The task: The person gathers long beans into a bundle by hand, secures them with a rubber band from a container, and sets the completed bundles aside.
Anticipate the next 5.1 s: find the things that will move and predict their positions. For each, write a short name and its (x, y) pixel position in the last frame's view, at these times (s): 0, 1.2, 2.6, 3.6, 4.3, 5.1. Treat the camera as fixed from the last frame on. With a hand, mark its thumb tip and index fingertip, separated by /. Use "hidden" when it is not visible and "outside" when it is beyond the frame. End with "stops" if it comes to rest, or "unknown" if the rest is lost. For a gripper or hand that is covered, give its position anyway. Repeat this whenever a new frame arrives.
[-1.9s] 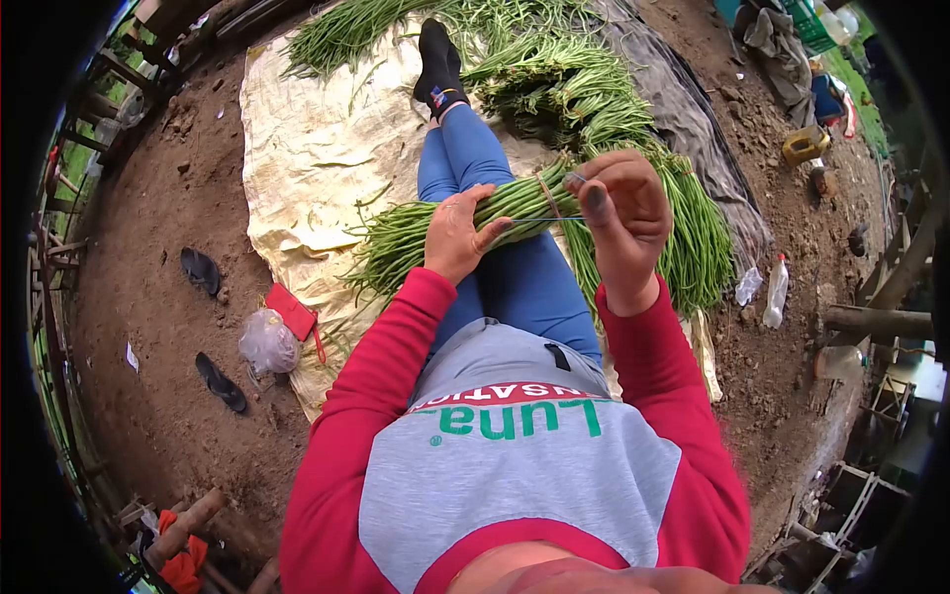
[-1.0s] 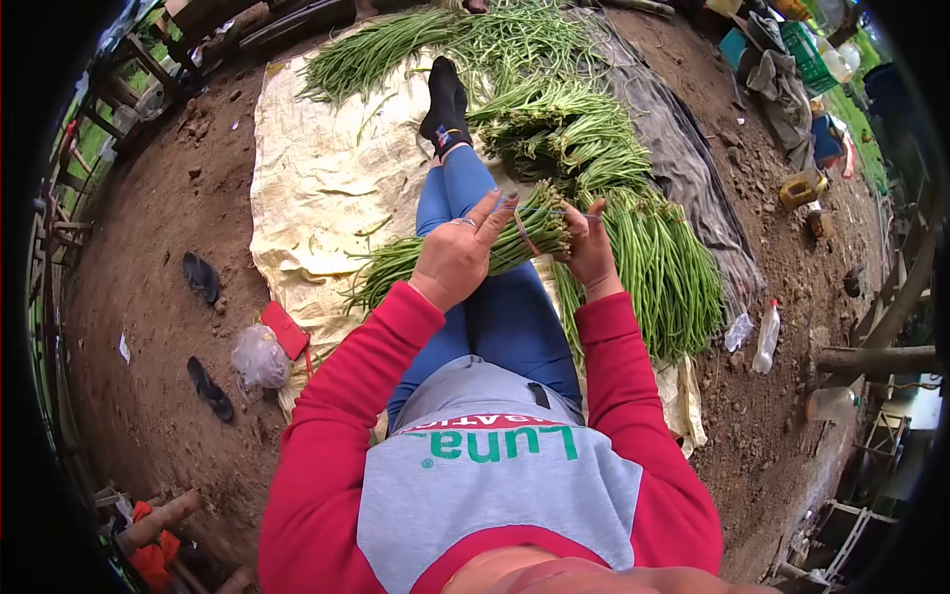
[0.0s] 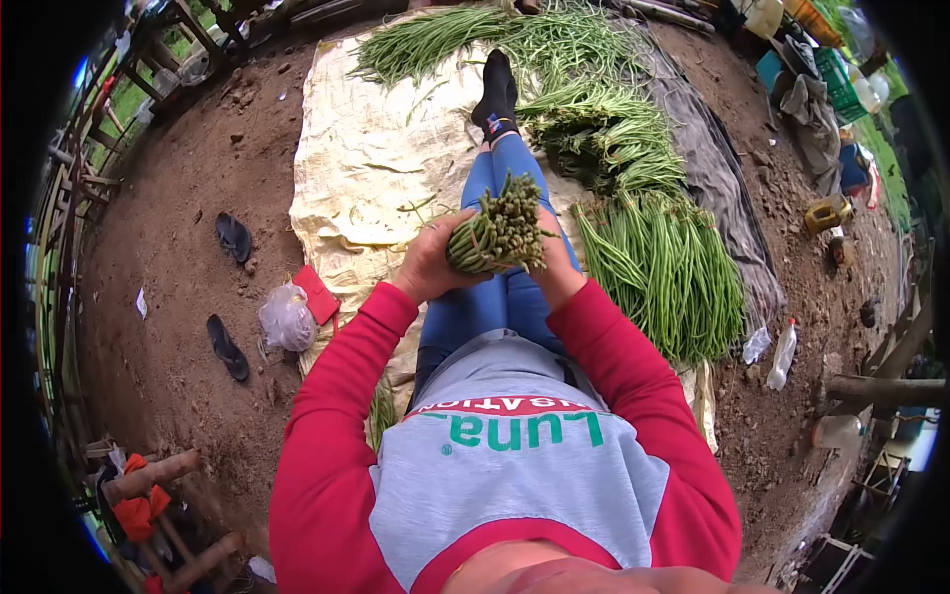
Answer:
bundle of long beans: (497, 238) (497, 124) (544, 142) (360, 154) stops
bundle of long beans: hidden hidden hidden hidden (629, 264) (779, 258)
left hand: (486, 275)/(476, 213) (574, 238)/(505, 104) (585, 244)/(535, 128) (616, 178)/(605, 175) (594, 231)/(585, 233) (785, 253)/(782, 242)
right hand: (508, 207)/(500, 202) (511, 51)/outside (479, 124)/(539, 26) (646, 240)/(663, 231) (651, 246)/(676, 234) (779, 257)/(789, 236)

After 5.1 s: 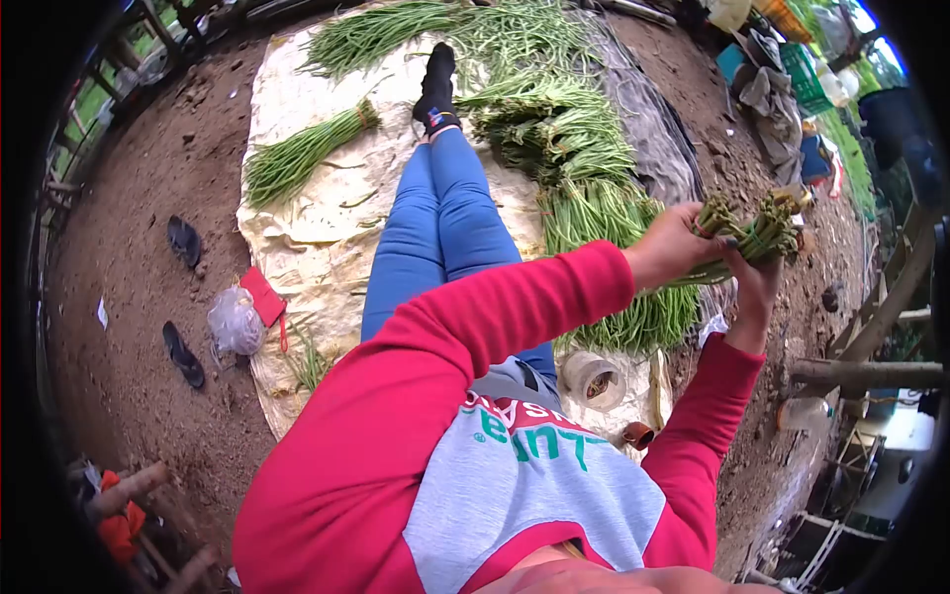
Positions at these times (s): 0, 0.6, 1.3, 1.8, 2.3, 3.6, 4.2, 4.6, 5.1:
bundle of long beans: (727, 245) (430, 282) (455, 274) (469, 297) (472, 300) (430, 275) (412, 271) (421, 162) (353, 64)
left hand: (733, 240)/(731, 228) (381, 256)/(391, 247) (367, 252)/(356, 235) (367, 247)/(364, 244) (370, 241)/(366, 243) (368, 246)/(358, 235) (391, 309)/(396, 284) (466, 204)/(444, 152) (394, 95)/outside
right hand: (728, 245)/(739, 223) (399, 241)/(390, 222) (371, 262)/(366, 245) (624, 224)/(629, 214) (659, 221)/(673, 217) (381, 231)/(388, 220) (355, 252)/(376, 220) (392, 126)/(426, 107) (574, 19)/outside

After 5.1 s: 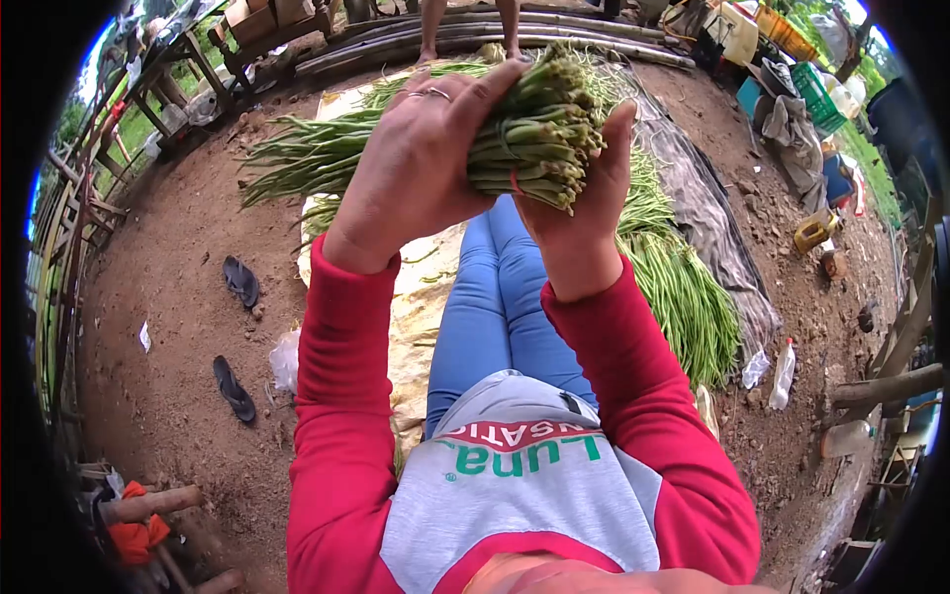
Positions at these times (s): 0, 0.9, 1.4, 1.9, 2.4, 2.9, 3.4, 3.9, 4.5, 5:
bundle of long beans: (468, 141) (513, 304) (532, 306) (529, 307) (515, 302) (497, 301) (527, 292) (504, 296) (501, 301) (513, 304)
orange rubber band: hidden hidden hidden (650, 427) (660, 375) (558, 291) (580, 294) (569, 298) (556, 304) (550, 279)
left hand: (500, 170)/(519, 63) (549, 331)/(551, 280) (559, 332)/(560, 271) (559, 334)/(559, 273) (558, 337)/(562, 274) (562, 325)/(558, 264) (560, 323)/(568, 276) (564, 315)/(567, 272) (536, 261)/(542, 276) (545, 254)/(548, 252)
right hand: (633, 107)/(537, 73) (598, 272)/(597, 255) (642, 433)/(644, 427) (650, 427)/(653, 429) (666, 372)/(667, 362) (553, 314)/(557, 228) (591, 310)/(603, 286) (526, 305)/(523, 293) (600, 301)/(591, 300) (590, 259)/(565, 279)

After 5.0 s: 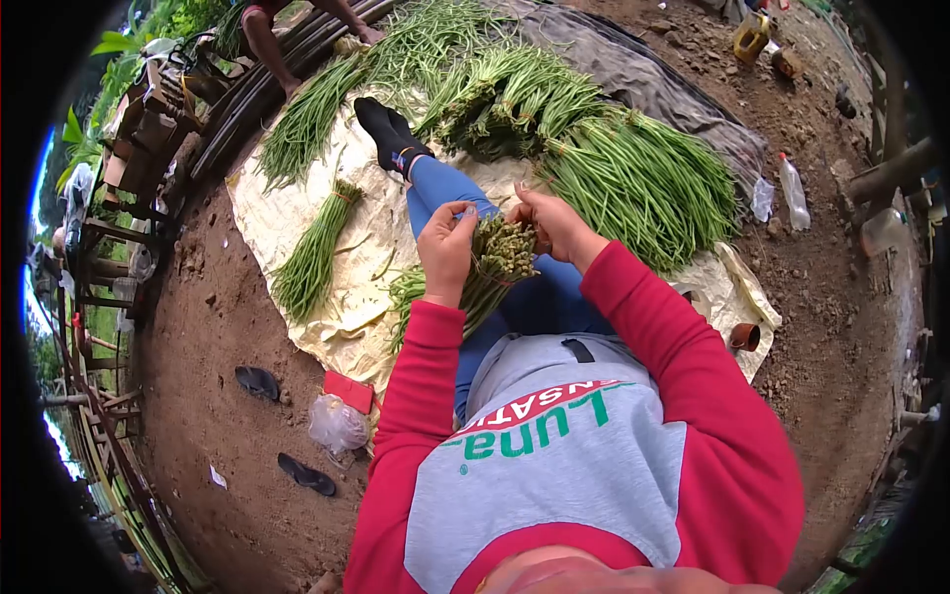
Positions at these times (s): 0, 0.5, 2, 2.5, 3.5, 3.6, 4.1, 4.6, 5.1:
bundle of long beans: (468, 275) (479, 280) (494, 261) (464, 268) (460, 279) (460, 279) (442, 276) (441, 282) (433, 292)
orange rubber band: (490, 230) (483, 274) hidden hidden hidden hidden hidden hidden hidden
blue rubber band: hidden hidden (681, 281) (534, 278) (500, 265) (492, 261) (495, 271) (444, 272) (434, 292)
left hand: (468, 210)/(471, 205) (469, 254)/(480, 235) (545, 257)/(533, 217) (486, 284)/(484, 276) (511, 303)/(481, 227) (517, 285)/(484, 222) (455, 243)/(457, 224) (408, 263)/(427, 247) (491, 312)/(416, 270)
right hand: (518, 186)/(505, 220) (518, 221)/(507, 225) (682, 286)/(682, 281) (612, 273)/(602, 250) (531, 323)/(505, 297) (496, 334)/(455, 320) (531, 279)/(533, 290) (471, 186)/(459, 228) (469, 204)/(423, 244)

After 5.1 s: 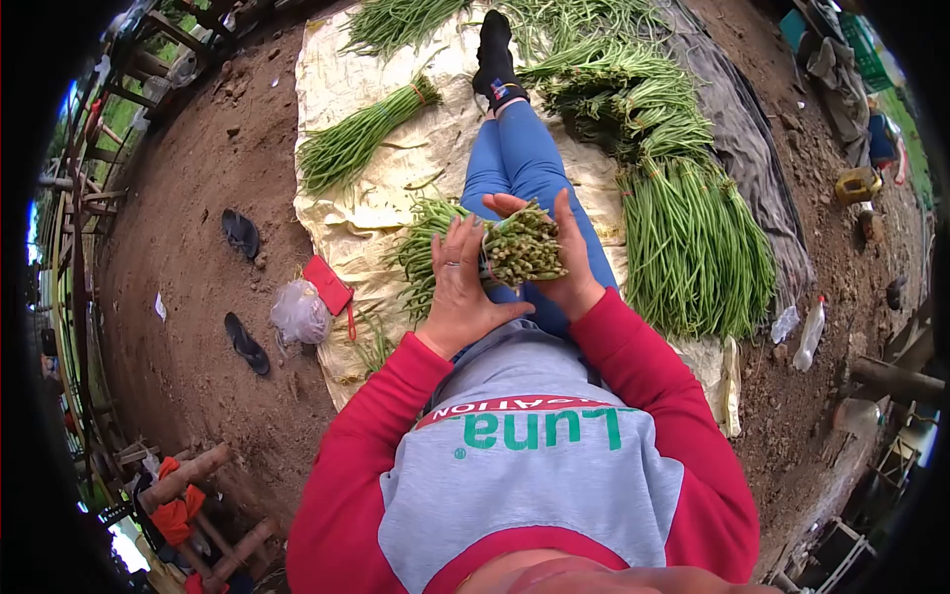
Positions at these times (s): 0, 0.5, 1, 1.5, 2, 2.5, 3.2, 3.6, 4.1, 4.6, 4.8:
bundle of long beans: (482, 249) (240, 214) (462, 165) (708, 56) (626, 232) (559, 94) (574, 151) (550, 174) (519, 191) (455, 198) (450, 195)
blue rubber band: (485, 252) (243, 258) outside hidden (670, 92) outside (644, 51) (561, 31) (501, 52) (393, 63) (379, 67)
left hand: (529, 302)/(482, 222) (289, 268)/(221, 167) (387, 56)/outside (450, 231)/(434, 182) outside (596, 183)/outside (276, 120)/outside (537, 179)/(554, 82) (512, 176)/(515, 89) (410, 159)/(452, 112) (415, 151)/(434, 101)

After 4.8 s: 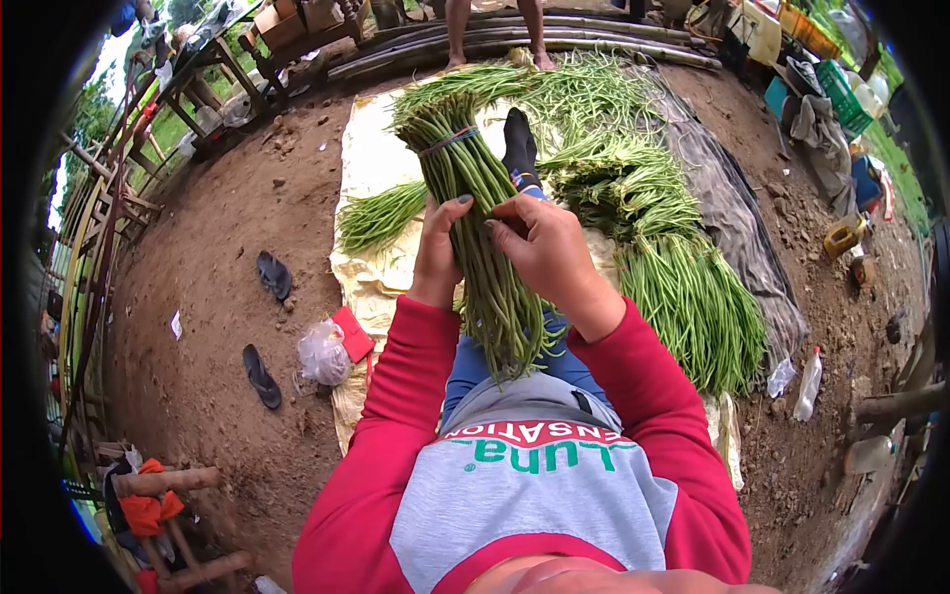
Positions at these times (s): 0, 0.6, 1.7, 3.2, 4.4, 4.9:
bundle of long beans: (482, 235) (482, 234) (478, 178) (548, 287) (529, 282) (529, 282)
blue rubber band: (447, 141) (446, 148) (466, 137) (592, 274) stops
yellow rubber band: hidden hidden hidden hidden (583, 315) (584, 262)
left hand: (463, 199)/(476, 170) (460, 198)/(458, 174) (542, 223)/(484, 163) (548, 315)/(561, 256) (563, 311)/(569, 298) (552, 243)/(566, 234)
right hand: (493, 227)/(499, 211) (482, 210)/(490, 203) (408, 178)/(455, 100) (655, 431)/(660, 424) (616, 328)/(614, 315) (609, 302)/(614, 279)

